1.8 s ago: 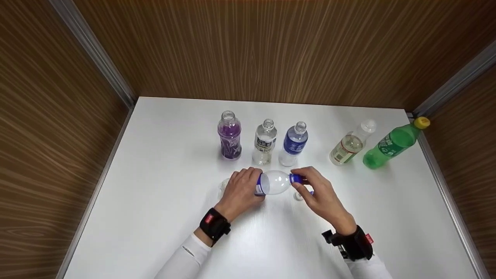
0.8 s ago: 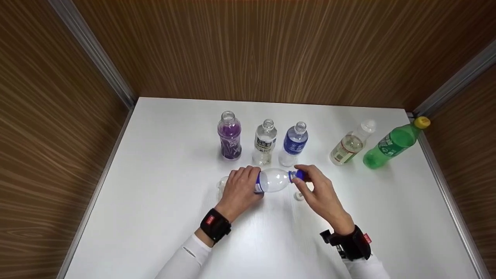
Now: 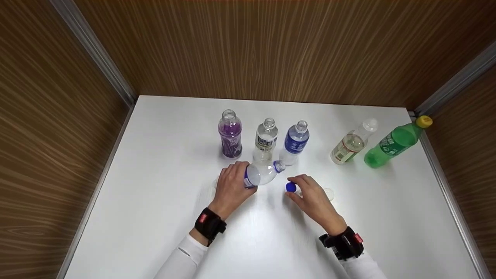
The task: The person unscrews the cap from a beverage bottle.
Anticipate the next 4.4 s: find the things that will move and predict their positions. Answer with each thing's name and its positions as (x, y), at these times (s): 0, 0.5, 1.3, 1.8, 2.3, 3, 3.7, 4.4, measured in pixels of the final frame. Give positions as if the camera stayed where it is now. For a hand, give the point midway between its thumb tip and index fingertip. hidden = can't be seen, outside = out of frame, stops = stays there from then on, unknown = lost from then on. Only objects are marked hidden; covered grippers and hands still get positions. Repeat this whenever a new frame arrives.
clear water bottle with blue label: (250, 177) (247, 175) (243, 175) (243, 174) (233, 165) (204, 148) (189, 139) (189, 137)
left hand: (256, 173) (254, 172) (251, 172) (250, 171) (241, 162) (210, 146) (197, 134) (198, 132)
right hand: (291, 185) (289, 190) (287, 193) (287, 193) (291, 180) (317, 176) (324, 177) (323, 178)

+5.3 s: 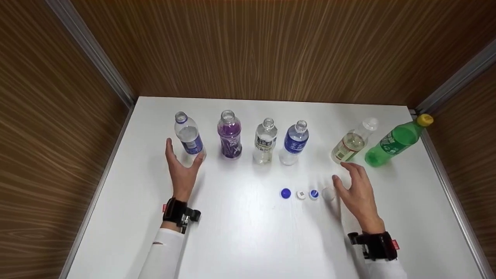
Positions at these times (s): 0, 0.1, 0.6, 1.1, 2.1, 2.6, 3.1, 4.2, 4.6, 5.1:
clear bottle with red-edged pale green label: (351, 144) (351, 144) (351, 144) (351, 144) (353, 146) (348, 159) (336, 168) (292, 174) (283, 177) (275, 180)
tall translucent white bottle cap: (370, 123) (370, 123) (370, 123) (370, 123) (374, 128) (375, 144) (374, 156) (330, 162) (314, 163) (303, 166)
left hand: (189, 144) (189, 145) (191, 149) (208, 155) (220, 161) (225, 163) (236, 166) (274, 178) (278, 178) (278, 180)
right hand: (342, 169) (348, 165) (367, 146) (364, 136) (360, 138) (353, 152) (344, 160) (304, 167) (290, 170) (283, 174)

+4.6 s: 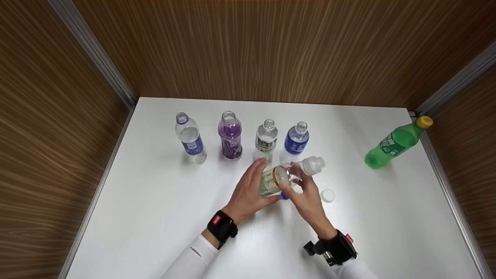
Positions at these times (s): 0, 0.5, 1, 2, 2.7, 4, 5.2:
clear bottle with red-edged pale green label: (283, 177) (275, 181) (275, 181) (272, 186) (275, 190) (270, 184) (270, 186)
tall translucent white bottle cap: (315, 164) (304, 167) (303, 167) (306, 174) stops
left hand: (278, 179) (278, 181) (276, 182) (274, 185) (279, 193) (271, 182) (273, 187)
right hand: (291, 171) (283, 175) (290, 176) (302, 166) (306, 173) (305, 170) (301, 176)

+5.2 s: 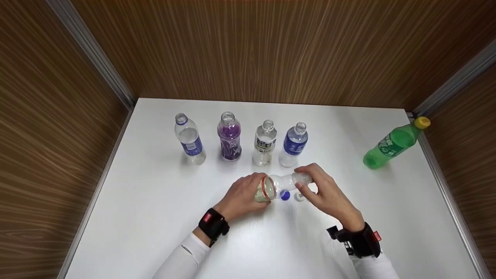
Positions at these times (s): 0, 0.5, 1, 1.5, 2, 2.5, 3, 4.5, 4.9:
clear bottle with red-edged pale green label: (269, 187) (268, 182) (268, 185) (269, 185) (265, 182) (262, 178) stops
tall translucent white bottle cap: (304, 178) (305, 175) (305, 177) (309, 175) (315, 174) (334, 179) (346, 185) (343, 195) (343, 194)
left hand: (272, 188) (268, 181) (269, 183) (271, 185) (268, 182) (266, 179) stops
right hand: (301, 177) (304, 169) (302, 174) (306, 175) (314, 174) (333, 178) (346, 184) (345, 192) (347, 184)

